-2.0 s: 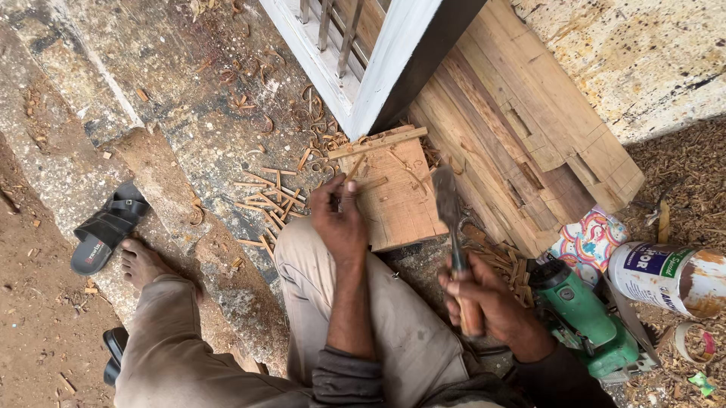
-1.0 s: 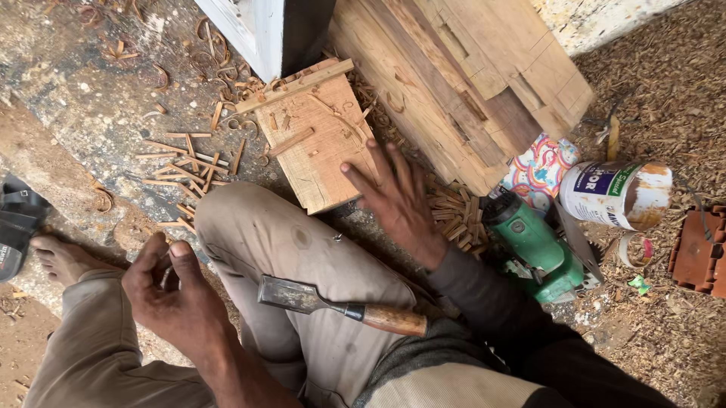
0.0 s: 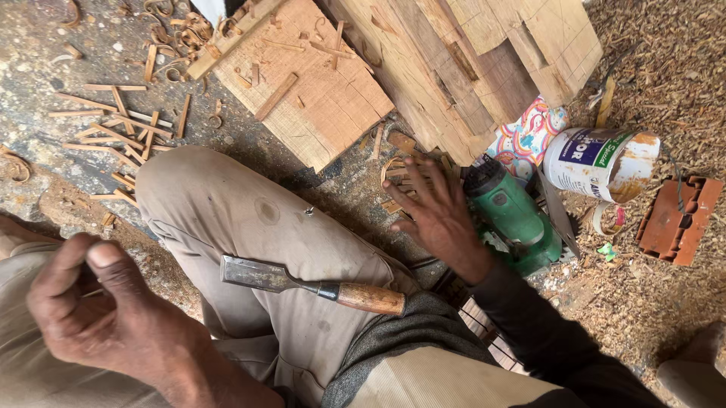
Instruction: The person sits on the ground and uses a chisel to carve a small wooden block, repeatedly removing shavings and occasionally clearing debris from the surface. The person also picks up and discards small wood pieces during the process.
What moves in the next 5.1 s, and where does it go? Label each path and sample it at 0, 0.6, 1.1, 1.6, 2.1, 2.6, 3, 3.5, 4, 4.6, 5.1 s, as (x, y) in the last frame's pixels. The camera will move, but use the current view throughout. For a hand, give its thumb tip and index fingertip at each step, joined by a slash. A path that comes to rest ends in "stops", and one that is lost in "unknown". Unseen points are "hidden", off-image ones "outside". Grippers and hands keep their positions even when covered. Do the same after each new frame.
wide chisel with wooden handle: (313, 287) (313, 287) (313, 287) (294, 302) (307, 301) (299, 293) (299, 291) (300, 308) stops
bunch of thin wooden sticks: (119, 134) (119, 134) (119, 134) (119, 134) (91, 168) (71, 158) (58, 144) (72, 165) stops
left hand: (115, 250)/(92, 247) (161, 240)/(142, 236) (158, 244)/(143, 238) (179, 245)/(100, 229) (147, 185)/(141, 142) (170, 156)/(148, 130) (75, 145)/(83, 148) outside (286, 367)/(277, 362) (230, 303)/(222, 293) (262, 264)/(249, 247)
right hand: (392, 227)/(390, 186) (430, 204)/(431, 195) (405, 211)/(403, 177) (299, 321)/(272, 258) (300, 306)/(283, 265) (296, 291)/(279, 258) (293, 291)/(279, 255) (301, 304)/(281, 268) (414, 249)/(395, 191) (403, 193)/(401, 178) (326, 188)/(316, 178)

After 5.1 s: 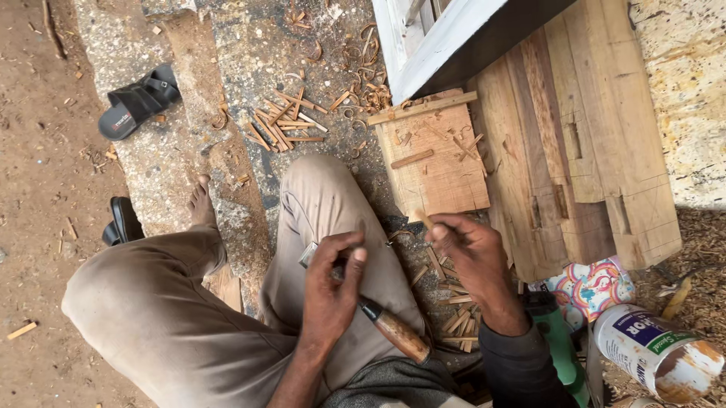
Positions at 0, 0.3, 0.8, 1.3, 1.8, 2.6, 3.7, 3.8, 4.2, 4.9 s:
wide chisel with wooden handle: (363, 304) (363, 304) (372, 304) (471, 276) (476, 230) (465, 223) (457, 216) (451, 216) (439, 209) (428, 187)
thin wooden peg: (427, 221) (388, 242) (340, 207) (388, 145) (415, 133) (414, 128) (417, 125) (417, 126) (414, 122) (413, 121)
left hand: (366, 253)/(363, 237) (378, 243)/(378, 230) (327, 228)/(324, 216) (380, 172)/(382, 165) (411, 158)/(409, 155) (410, 159)/(416, 130) (409, 162)/(422, 142) (410, 164)/(424, 149) (402, 151)/(415, 139) (398, 156)/(395, 120)
right hand: (436, 232)/(429, 222) (402, 248)/(394, 240) (399, 345)/(407, 312) (479, 322)/(475, 306) (482, 283)/(489, 260) (477, 273)/(495, 243) (470, 267)/(480, 236) (461, 263)/(471, 232) (444, 260)/(457, 231) (430, 226)/(443, 197)

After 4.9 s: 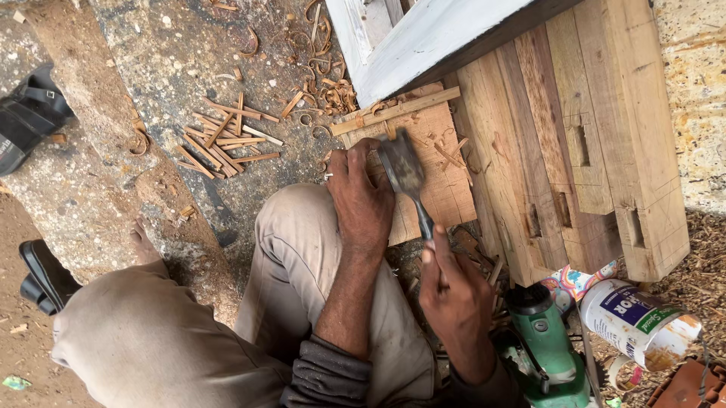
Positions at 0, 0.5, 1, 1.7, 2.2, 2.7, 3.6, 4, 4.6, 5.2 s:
wide chisel with wooden handle: (422, 215) (440, 205) (464, 239) (456, 242) (444, 240) (445, 240) (443, 239) (421, 199) (418, 202) (472, 225)
left hand: (377, 173)/(371, 138) (390, 169)/(382, 153) (396, 171)/(386, 169) (399, 176)/(394, 148) (383, 178)/(391, 147) (388, 179)/(393, 146) (382, 172)/(396, 150) (386, 169)/(400, 156) (376, 176)/(381, 139) (388, 175)/(394, 164)
right hand: (424, 249)/(435, 218) (459, 237)/(447, 219) (489, 284)/(473, 256) (471, 288)/(478, 253) (462, 285)/(471, 256) (462, 285)/(471, 257) (454, 278)/(463, 246) (432, 239)/(438, 208) (427, 245)/(437, 211) (493, 268)/(482, 239)

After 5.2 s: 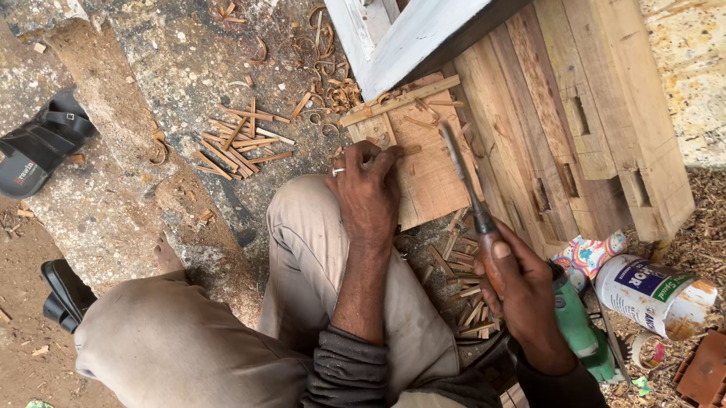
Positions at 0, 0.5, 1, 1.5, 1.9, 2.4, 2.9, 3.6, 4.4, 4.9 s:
wide chisel with wooden handle: (476, 209) (449, 227) (443, 230) (441, 222) (428, 196) (428, 191) (449, 217) (434, 199) (457, 186) (471, 208)
thin wooden peg: (391, 133) (390, 134) (390, 131) (387, 131) (385, 119) (388, 115) (393, 127) (389, 121) (391, 130) (390, 135)
left hand: (392, 165)/(396, 154) (385, 175)/(396, 144) (387, 167)/(398, 150) (390, 166)/(400, 149) (391, 176)/(403, 147) (392, 171)/(407, 144) (397, 166)/(409, 151) (396, 176)/(407, 136) (392, 159)/(391, 144) (398, 161)/(390, 163)
right hand: (500, 248)/(487, 223) (469, 266)/(474, 237) (455, 271)/(463, 239) (455, 261)/(463, 231) (443, 236)/(449, 205) (444, 232)/(451, 201) (464, 257)/(473, 225) (444, 237)/(453, 203) (484, 210)/(463, 201) (495, 239)/(477, 222)

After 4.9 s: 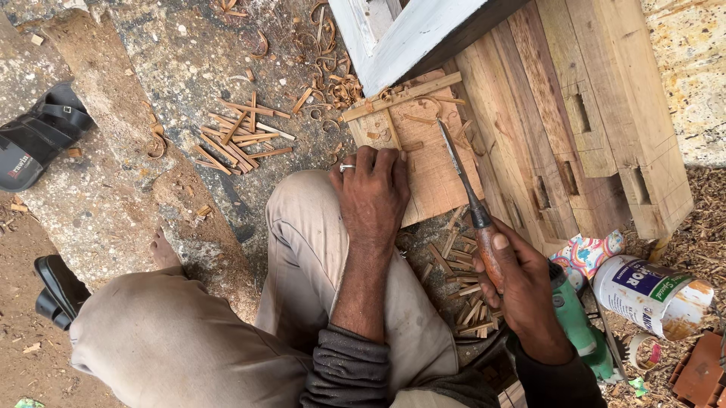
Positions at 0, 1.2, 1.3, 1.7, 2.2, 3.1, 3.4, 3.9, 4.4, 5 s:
wide chisel with wooden handle: (474, 205) (455, 220) (455, 219) (443, 217) (435, 184) (434, 192) (429, 182) (467, 186) (461, 222) (437, 208)
thin wooden peg: (394, 130) (392, 125) (393, 124) (392, 124) (394, 111) (392, 112) (390, 107) (395, 126) (394, 123) (394, 119)
left hand: (401, 156)/(393, 158) (390, 166)/(394, 137) (388, 167)/(396, 136) (390, 162)/(402, 147) (393, 157)/(403, 137) (388, 165)/(408, 136) (389, 167)/(406, 126) (396, 154)/(387, 131) (379, 166)/(399, 134) (383, 160)/(404, 135)
right hand: (499, 236)/(480, 219) (473, 261)/(479, 233) (472, 261)/(479, 232) (454, 256)/(463, 223) (447, 222)/(455, 192) (443, 237)/(455, 203) (433, 222)/(445, 189) (489, 214)/(473, 199) (476, 261)/(484, 232) (441, 246)/(452, 215)

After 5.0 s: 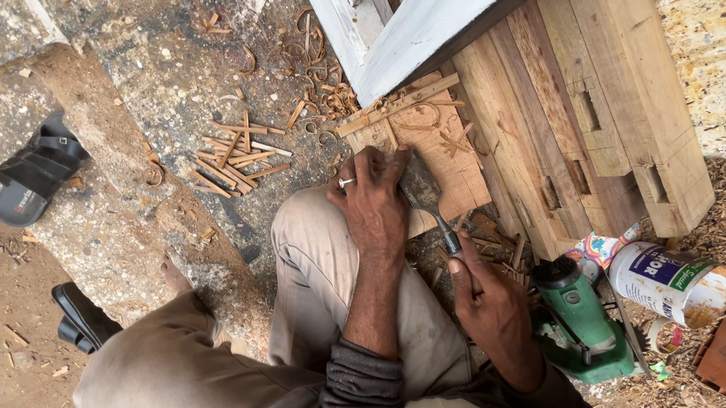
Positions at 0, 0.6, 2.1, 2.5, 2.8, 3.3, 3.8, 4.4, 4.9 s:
wide chisel with wooden handle: (444, 228) (431, 205) (464, 211) stops
thin wooden peg: hidden hidden hidden hidden hidden (518, 266) (513, 262) (480, 259) (440, 176)
left hand: (384, 179)/(403, 152) (388, 177)/(403, 141) (240, 176)/(198, 170) (304, 174)/(286, 161) (315, 171)/(304, 160) (404, 186)/(397, 165) (498, 262)/(510, 233) (470, 239)/(465, 230) (386, 176)/(377, 154)
right hand: (451, 265)/(461, 232) (438, 237)/(449, 206) (534, 267)/(560, 232) (501, 268)/(503, 249) (489, 255)/(490, 247) (519, 263)/(515, 240) (521, 262)/(501, 240) (485, 241)/(464, 220) (453, 200)/(452, 181)

